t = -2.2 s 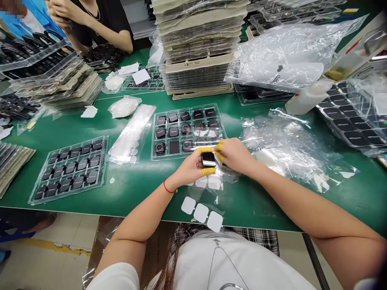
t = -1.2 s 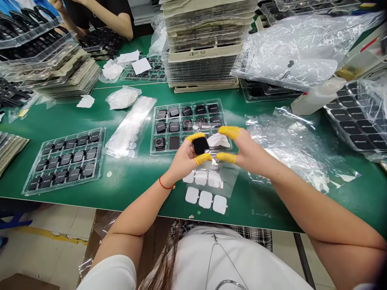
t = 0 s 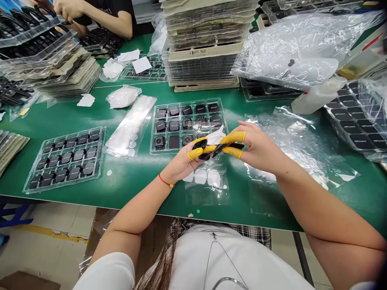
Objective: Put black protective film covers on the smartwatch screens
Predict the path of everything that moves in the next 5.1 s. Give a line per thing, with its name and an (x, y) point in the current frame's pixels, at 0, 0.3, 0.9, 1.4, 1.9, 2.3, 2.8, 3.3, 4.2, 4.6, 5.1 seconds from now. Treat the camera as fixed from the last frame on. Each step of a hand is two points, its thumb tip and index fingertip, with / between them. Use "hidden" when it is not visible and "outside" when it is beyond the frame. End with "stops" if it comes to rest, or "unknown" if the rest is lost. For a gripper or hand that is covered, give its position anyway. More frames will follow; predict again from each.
black smartwatch body: (200, 145) (204, 148) (198, 145) (207, 152) (209, 153) (209, 154) stops
clear plastic backing sheet: (207, 179) (207, 180) (210, 181) (225, 182) (224, 184) (224, 183) (224, 185) (228, 186) (226, 182) stops
black protective film cover: (206, 155) (208, 157) (214, 149) (214, 158) (210, 157) stops
left hand: (204, 148)/(207, 140) (205, 149)/(209, 141) (203, 146)/(202, 140) (216, 164)/(212, 144) (215, 166)/(213, 146) (215, 166)/(213, 146) (217, 166)/(214, 146) stops
right hand: (224, 148)/(220, 147) (225, 148)/(219, 149) (223, 146)/(218, 147) (215, 149)/(216, 149) (214, 150)/(213, 151) (215, 150)/(213, 150) (215, 150)/(211, 144) (217, 144)/(211, 144) (215, 149)/(217, 150) (213, 150)/(214, 152) (214, 150)/(215, 152)

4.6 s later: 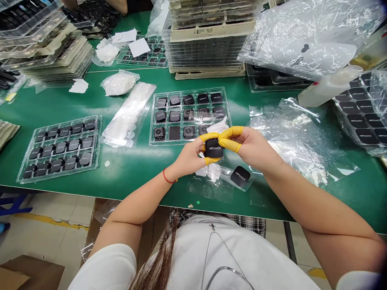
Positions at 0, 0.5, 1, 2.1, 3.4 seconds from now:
black smartwatch body: (212, 147) (212, 148) (217, 149) (174, 133) (174, 133)
black smartwatch body: (160, 133) (160, 133) (160, 133) (150, 135) (215, 151)
clear plastic backing sheet: (229, 175) (228, 175) (229, 177) (204, 223) (222, 189)
black protective film cover: (214, 148) (214, 148) (217, 149) hidden (174, 133)
black protective film cover: (240, 176) (240, 176) (241, 180) (229, 241) (241, 175)
left hand: (221, 159)/(219, 138) (221, 159)/(219, 138) (223, 163)/(223, 139) (198, 192)/(217, 186) (222, 163)/(219, 145)
right hand: (217, 141)/(218, 143) (217, 141)/(218, 144) (208, 152)/(208, 146) (158, 139)/(158, 133) (254, 130)/(250, 125)

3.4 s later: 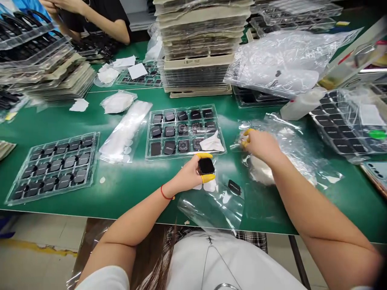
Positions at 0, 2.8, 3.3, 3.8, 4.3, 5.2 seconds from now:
black smartwatch body: (206, 166) (203, 166) (205, 165) (206, 165) (206, 165) (204, 157)
clear plastic backing sheet: (216, 203) (231, 201) (227, 193) (224, 190) (223, 190) (229, 197)
black protective film cover: hidden (207, 164) (213, 165) (208, 165) (207, 165) (205, 157)
left hand: (216, 177)/(212, 159) (218, 185)/(215, 164) (216, 176)/(213, 155) (214, 175)/(211, 155) (214, 174)/(211, 156) (216, 172)/(211, 154)
right hand: (244, 142)/(240, 138) (213, 155)/(210, 151) (214, 156)/(214, 157) (210, 159)/(209, 160) (212, 158)/(209, 160) (203, 151)/(202, 154)

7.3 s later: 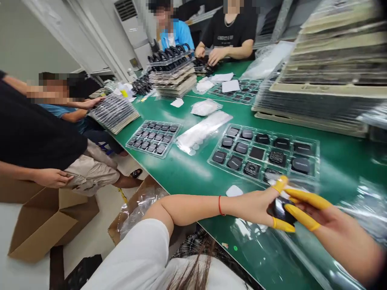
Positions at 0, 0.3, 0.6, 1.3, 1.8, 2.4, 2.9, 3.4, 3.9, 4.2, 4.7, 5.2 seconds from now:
black smartwatch body: (281, 209) (281, 202) (282, 200) (285, 204) (279, 199) (282, 205) (274, 185) (282, 196) (279, 193) (282, 198) (284, 206) (284, 205)
white wiping cloth: (310, 185) (310, 185) (310, 185) (285, 185) (286, 194) (287, 197) (311, 184) stops
clear plastic backing sheet: (302, 262) (298, 251) (316, 256) (300, 248) (296, 249) (298, 254) (300, 218) (299, 250) (290, 241) (265, 241) (261, 236) (262, 236)
black protective film cover: hidden hidden hidden hidden hidden hidden (287, 179) (300, 186) (313, 194) (301, 209) (287, 209) (286, 208)
left hand: (299, 242)/(293, 186) (296, 225)/(290, 192) (295, 219)/(288, 196) (294, 224)/(293, 199) (290, 221)/(292, 197) (293, 230)/(293, 204) (288, 204)/(275, 175) (288, 212)/(290, 188) (287, 209)/(288, 184) (294, 220)/(293, 193) (293, 225)/(297, 200) (292, 225)/(297, 200)

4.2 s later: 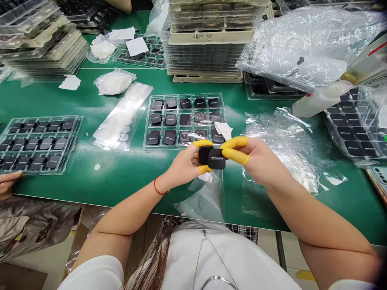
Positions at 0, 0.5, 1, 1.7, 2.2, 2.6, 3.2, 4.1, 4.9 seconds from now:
black smartwatch body: (206, 155) (209, 160) (209, 159) (212, 161) (185, 116) stops
clear plastic backing sheet: (203, 197) (200, 195) (200, 194) (200, 197) (116, 176) (112, 163) (103, 253) hidden hidden
clear plastic backing sheet: (201, 177) (201, 177) (201, 177) (201, 177) (201, 177) (191, 192) (202, 220) hidden hidden
black protective film cover: (216, 159) (211, 161) (210, 161) (212, 161) (185, 116) stops
black protective film cover: hidden hidden hidden (179, 163) (179, 163) (179, 163) (179, 163) (191, 164) (193, 171)
left hand: (216, 169)/(211, 146) (216, 173)/(215, 151) (216, 173)/(215, 151) (219, 174)/(217, 152) (67, 174)/(62, 155) (116, 197)/(104, 178) (94, 246)/(94, 244) (188, 200)/(173, 178) (193, 184)/(196, 171)
right hand: (222, 148)/(223, 150) (214, 154)/(214, 156) (214, 154)/(214, 155) (206, 157)/(204, 160) (187, 112)/(184, 109) (196, 169)/(191, 152) (206, 217)/(196, 208) (236, 185)/(223, 176) (200, 140)/(202, 136)

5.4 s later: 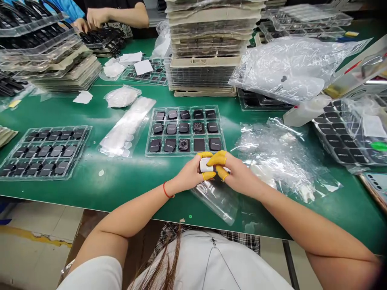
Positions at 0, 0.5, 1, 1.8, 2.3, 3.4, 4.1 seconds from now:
black smartwatch body: (207, 165) (208, 176) (205, 168) (199, 162) (201, 157) (207, 170) (207, 170)
white wiping cloth: (219, 144) (219, 144) (215, 160) (216, 151) stops
clear plastic backing sheet: (215, 196) (226, 194) (213, 184) (217, 174) (213, 172) (212, 188) (212, 188)
black protective film cover: hidden hidden hidden hidden (205, 166) (210, 173) (209, 173)
left hand: (218, 174)/(213, 155) (216, 188)/(217, 171) (212, 180)/(211, 162) (208, 175)/(204, 153) (198, 157)/(206, 153) (213, 180)/(213, 162) (212, 181)/(212, 163)
right hand: (216, 166)/(207, 164) (235, 149)/(231, 148) (215, 165)/(214, 168) (216, 159)/(212, 151) (221, 158)/(216, 155) (212, 165)/(211, 166) (211, 165)/(210, 166)

